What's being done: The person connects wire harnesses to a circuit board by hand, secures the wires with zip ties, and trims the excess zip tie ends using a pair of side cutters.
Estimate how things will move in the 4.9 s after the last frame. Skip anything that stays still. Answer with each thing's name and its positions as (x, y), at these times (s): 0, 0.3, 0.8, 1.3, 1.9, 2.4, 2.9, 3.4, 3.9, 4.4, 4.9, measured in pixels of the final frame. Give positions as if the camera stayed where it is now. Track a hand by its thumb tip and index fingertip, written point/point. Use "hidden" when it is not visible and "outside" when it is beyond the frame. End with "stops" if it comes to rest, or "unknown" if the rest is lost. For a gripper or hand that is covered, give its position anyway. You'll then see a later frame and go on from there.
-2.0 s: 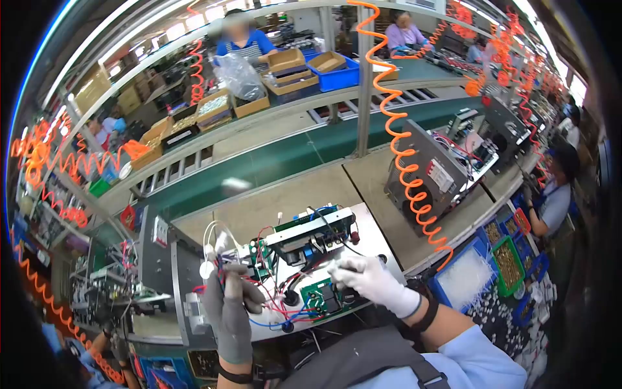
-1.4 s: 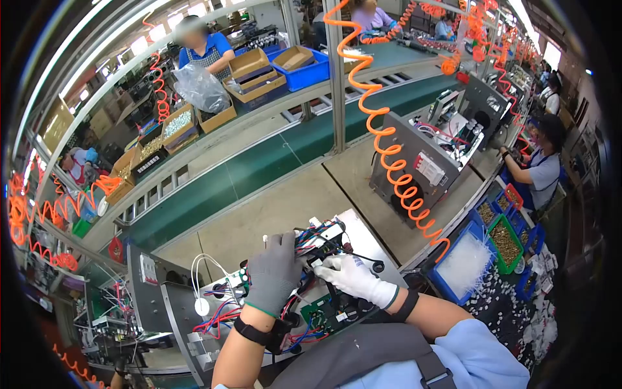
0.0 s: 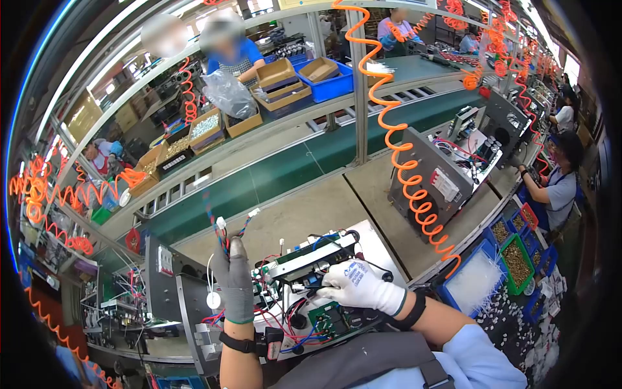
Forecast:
twisted multicolor wire harnesses with white connectors: (224, 239) (264, 244) (310, 242) (310, 240) (280, 227) (286, 224) (288, 224) (290, 223) (294, 225) (285, 225) (240, 276)
left hand: (236, 241)/(241, 236) (277, 251)/(266, 234) (303, 260)/(300, 237) (305, 250)/(295, 227) (295, 235)/(288, 221) (288, 233)/(282, 221) (287, 234)/(283, 225) (290, 235)/(286, 226) (292, 236)/(290, 228) (284, 235)/(283, 227) (240, 311)/(231, 292)
right hand: (322, 293)/(330, 287) (328, 261)/(333, 268) (321, 279)/(330, 278) (328, 270)/(322, 268) (298, 241)/(280, 236) (303, 235)/(292, 230) (303, 233)/(304, 232) (301, 237)/(308, 235) (305, 270)/(302, 242) (304, 272)/(293, 241) (238, 262)/(219, 250)

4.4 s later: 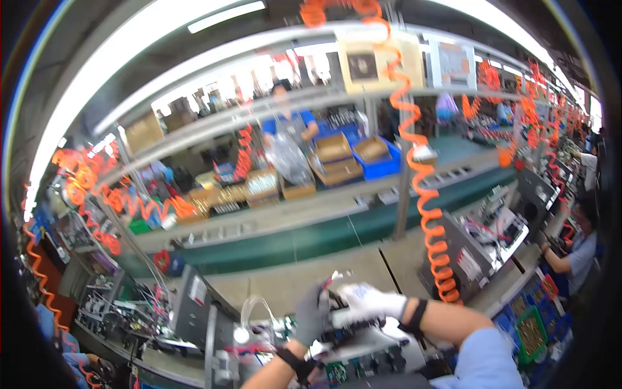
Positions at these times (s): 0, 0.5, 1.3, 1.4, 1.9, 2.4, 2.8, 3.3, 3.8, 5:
twisted multicolor wire harnesses with white connectors: (328, 286) (286, 318) (292, 356) (293, 354) (297, 352) (263, 382) (254, 381) (253, 377) (249, 377) (325, 365)
left hand: (325, 294)/(324, 287) (275, 346)/(271, 330) (274, 342)/(287, 337) (275, 342)/(290, 340) (294, 352)/(294, 347) (251, 363)/(272, 377) (252, 378)/(265, 371) (250, 370)/(265, 369) (245, 369)/(262, 370) (256, 359)/(268, 351)
right hand: (336, 326)/(331, 300) (292, 307)/(274, 295) (309, 328)/(296, 318) (317, 319)/(305, 310) (306, 355)/(295, 342) (343, 338)/(338, 330) (347, 361)/(349, 356) (345, 361)/(346, 357) (347, 362)/(347, 358) (407, 356)/(403, 351)

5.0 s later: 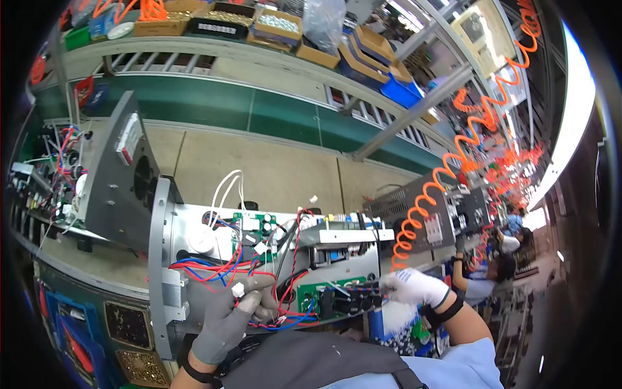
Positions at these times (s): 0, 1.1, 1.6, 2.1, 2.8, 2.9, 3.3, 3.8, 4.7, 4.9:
twisted multicolor wire harnesses with white connectors: (326, 297) (401, 279) (290, 224) (275, 210) (277, 209) (278, 209) (275, 207) (280, 199) (299, 189) (294, 199)
left hand: (254, 296)/(270, 280) (324, 295)/(322, 292) (282, 240)/(282, 234) (283, 211)/(276, 206) (282, 214)/(275, 207) (282, 213)/(275, 207) (283, 212)/(277, 207) (283, 226)/(283, 216) (306, 207)/(297, 210) (302, 211)/(295, 211)
right hand: (392, 297)/(384, 289) (470, 279)/(468, 275) (321, 212)/(311, 202) (303, 217)/(302, 219) (303, 219)/(295, 219) (303, 218)/(295, 219) (322, 219)/(320, 224) (284, 172)/(273, 166) (314, 209)/(309, 210) (313, 214)/(309, 214)

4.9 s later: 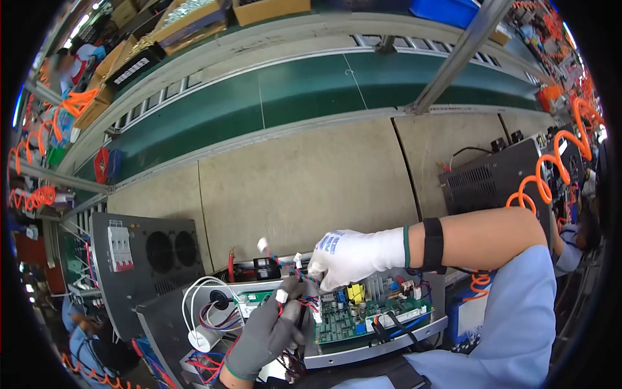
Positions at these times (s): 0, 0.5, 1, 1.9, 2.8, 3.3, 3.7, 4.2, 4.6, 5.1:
twisted multicolor wire harnesses with white connectors: (296, 271) (295, 269) (297, 269) (299, 335) (303, 349) (303, 350) (302, 348) outside (309, 293) (223, 382)
open metal chassis with circuit boards: (287, 326) (287, 326) (287, 326) (287, 326) (287, 326) (287, 326) (287, 326) (287, 326) (250, 375) outside
left hand: (296, 306)/(300, 288) (303, 308)/(297, 276) (306, 310)/(298, 278) (307, 378)/(301, 351) outside outside outside outside outside outside
right hand: (328, 287)/(327, 281) (329, 291)/(333, 282) (329, 290)/(334, 284) (282, 337)/(274, 326) (281, 336)/(300, 330) (276, 342)/(291, 322) (282, 340)/(287, 317) outside (269, 313)/(284, 297) outside

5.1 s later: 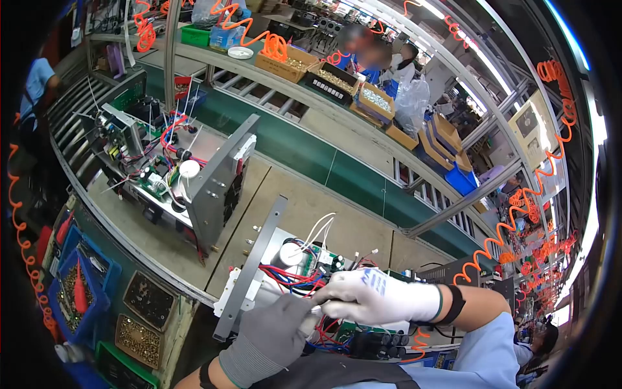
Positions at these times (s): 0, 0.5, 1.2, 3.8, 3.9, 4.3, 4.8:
twisted multicolor wire harnesses with white connectors: (335, 275) (346, 279) (352, 282) (359, 246) stops
bunch of white zip ties: hidden hidden hidden hidden (448, 377) (423, 369) (305, 349)
left hand: (316, 320)/(314, 300) (270, 305)/(263, 282) (237, 303)/(230, 282) unknown
right hand: (329, 318)/(321, 307) (342, 263)/(346, 256) (347, 266)/(351, 262) unknown

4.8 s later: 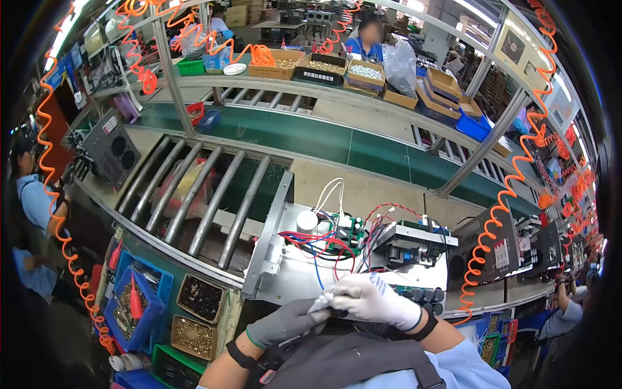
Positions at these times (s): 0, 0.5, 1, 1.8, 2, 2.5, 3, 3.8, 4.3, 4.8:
bunch of white zip ties: (324, 302) (199, 352) (178, 360) (157, 330) (297, 318) (280, 277) (298, 246) (294, 266) (294, 248) (299, 247)
small black plastic piece: hidden hidden hidden (180, 325) (320, 298) (320, 225) (405, 206) hidden hidden hidden
left hand: (325, 315)/(332, 317) (206, 358)/(203, 356) (182, 364)/(179, 362) (187, 330)/(177, 318) (319, 311)/(308, 292) (298, 274)/(301, 268) (315, 241)/(324, 262) (299, 261)/(291, 244) (303, 241)/(297, 227) (305, 241)/(303, 235)
right hand: (333, 301)/(328, 294) (365, 273)/(355, 265) (308, 252)/(297, 245) (402, 305)/(376, 310) (393, 271)/(376, 257) (322, 236)/(315, 222) (398, 218)/(386, 204) (314, 247)/(318, 249) (321, 253)/(313, 233) (318, 245)/(313, 243)

